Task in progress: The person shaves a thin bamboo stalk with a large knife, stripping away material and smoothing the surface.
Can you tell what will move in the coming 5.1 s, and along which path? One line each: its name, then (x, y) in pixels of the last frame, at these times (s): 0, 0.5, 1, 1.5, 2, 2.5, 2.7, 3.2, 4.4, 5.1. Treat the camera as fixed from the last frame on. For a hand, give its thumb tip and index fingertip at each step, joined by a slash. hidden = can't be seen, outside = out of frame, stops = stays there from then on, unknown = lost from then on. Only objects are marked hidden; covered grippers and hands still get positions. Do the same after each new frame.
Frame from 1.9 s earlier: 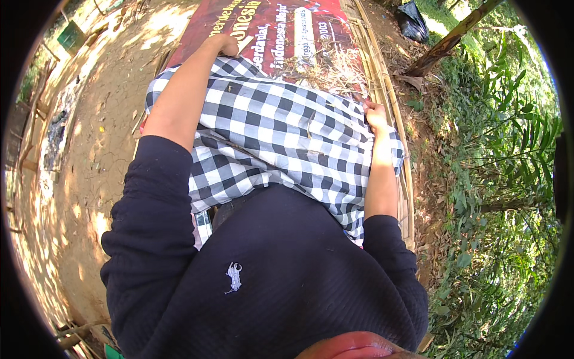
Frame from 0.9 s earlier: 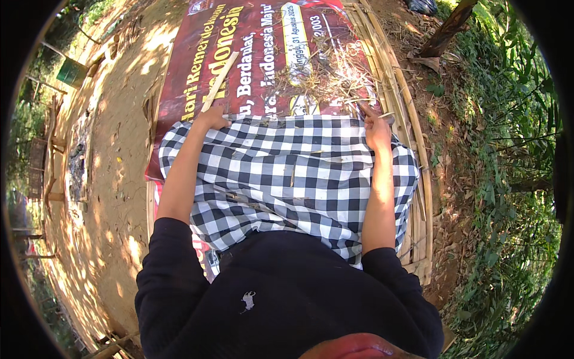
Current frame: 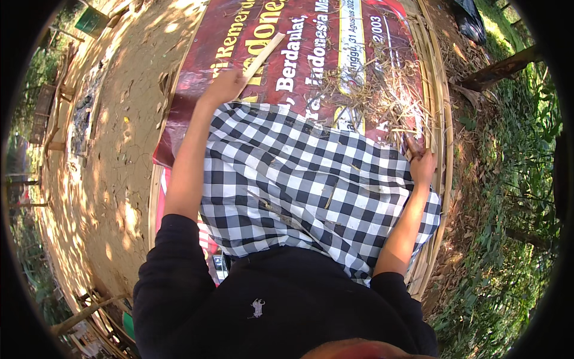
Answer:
dark bamboo strip: (248, 73) (226, 109) (217, 86) (226, 101) (273, 153) (268, 166) (261, 178) (259, 186) (261, 193) (254, 202)
large knife with wooden handle: (404, 128) (404, 128) (412, 119) (429, 104) (411, 107) (397, 118) (394, 120) (406, 133) (393, 126) (391, 166)
left hand: (244, 79)/(241, 78) (225, 118)/(215, 114) (216, 89)/(214, 75) (233, 86)/(229, 87) (284, 115)/(292, 125) (287, 140)/(289, 125) (281, 149)/(281, 127) (256, 262)/(257, 249) (271, 241)/(268, 234) (256, 257)/(259, 251)
right hand: (418, 153)/(422, 149) (405, 145)/(415, 139) (418, 143)/(426, 137) (430, 138)/(439, 131) (428, 131)/(410, 127) (392, 162)/(398, 170) (393, 160)/(407, 159) (405, 164)/(418, 160) (392, 153)/(405, 155) (285, 231)/(279, 220)

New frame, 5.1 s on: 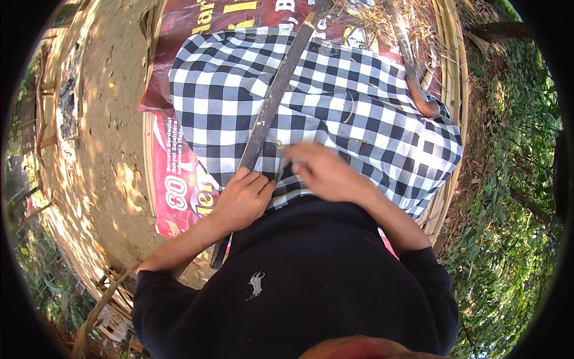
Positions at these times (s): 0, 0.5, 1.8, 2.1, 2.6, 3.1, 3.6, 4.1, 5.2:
dark bamboo strip: (262, 127) (265, 121) (270, 119) (270, 119) (270, 119) (270, 119) (270, 119) (270, 119) (273, 61)
large knife with wooden handle: (405, 49) (405, 49) (405, 49) (405, 49) (405, 49) (405, 49) (405, 49) (417, 67) (421, 19)
black and white checkered cloth: (314, 117) (314, 117) (323, 127) (326, 127) (326, 134) (317, 150) (316, 148) (325, 128) (325, 128)
left hand: (267, 194)/(270, 187) (270, 192)/(270, 188) (273, 193)/(272, 190) (273, 191)/(270, 182) (271, 197)/(265, 192) (253, 229)/(268, 223) (247, 229)/(267, 224) (252, 133)/(241, 128) (273, 84)/(287, 84)
right hand: (300, 160)/(292, 148) (320, 119)/(315, 99) (371, 220)/(377, 214) (367, 213)/(370, 203) (378, 214)/(389, 199) (386, 242)/(381, 217) (386, 242)/(378, 222) (427, 105)/(433, 104) (409, 101)/(417, 112)

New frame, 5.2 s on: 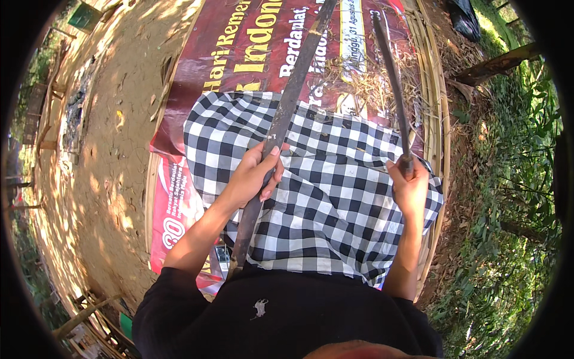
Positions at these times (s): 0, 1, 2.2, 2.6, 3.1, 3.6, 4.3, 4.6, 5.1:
dark bamboo strip: (278, 130) (319, 131) (335, 142) (332, 141) (336, 139) (315, 152) (319, 147) (322, 158) (325, 143)
large knife with wooden handle: (397, 94) (370, 107) (371, 131) (316, 138) (300, 147) (379, 115) (320, 132) (312, 138) (366, 112)
left hand: (276, 149)/(288, 150) (293, 156)/(306, 167) (329, 135)/(336, 154) (324, 144)/(327, 168) (324, 158)/(323, 176) (307, 156)/(317, 175) (316, 151)/(323, 162) (313, 171)/(317, 183) (313, 154)/(327, 164)
right hand: (389, 162)/(396, 171) (379, 163)/(390, 173) (375, 178)/(388, 190) (367, 181)/(374, 180) (363, 179)/(367, 176) (391, 160)/(397, 161) (374, 164)/(380, 159) (376, 161)/(382, 159) (387, 166)/(390, 166)

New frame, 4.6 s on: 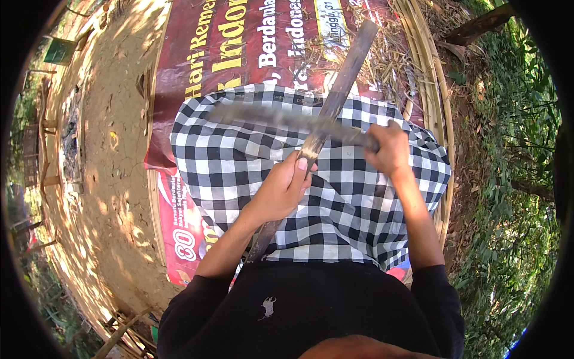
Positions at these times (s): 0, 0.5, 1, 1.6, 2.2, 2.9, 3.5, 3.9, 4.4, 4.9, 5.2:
dark bamboo strip: (314, 144) (314, 129) (344, 141) (324, 137) (334, 144) (330, 150) (321, 131) (335, 134) (325, 148) (336, 145) (332, 144)
large knife with wooden handle: (303, 124) (355, 88) (319, 132) (413, 91) (314, 138) (413, 84) (401, 110) (300, 140) (370, 86) (314, 143) (307, 150)
left hand: (306, 159)/(314, 170) (302, 142)/(321, 149) (336, 145)/(343, 168) (320, 150)/(329, 160) (331, 157)/(331, 160) (321, 165)/(326, 169) (321, 141)/(332, 148) (333, 158)/(328, 165) (330, 160)/(327, 168) stops
right hand: (374, 138)/(380, 135) (386, 142)/(390, 141) (380, 170)/(387, 170) (407, 140)/(410, 144) (377, 159)/(382, 152) (407, 121)/(411, 123) (403, 159)/(410, 166) (372, 165)/(378, 158) (397, 139)/(405, 139) (382, 164)/(388, 159) (377, 162)/(384, 160)

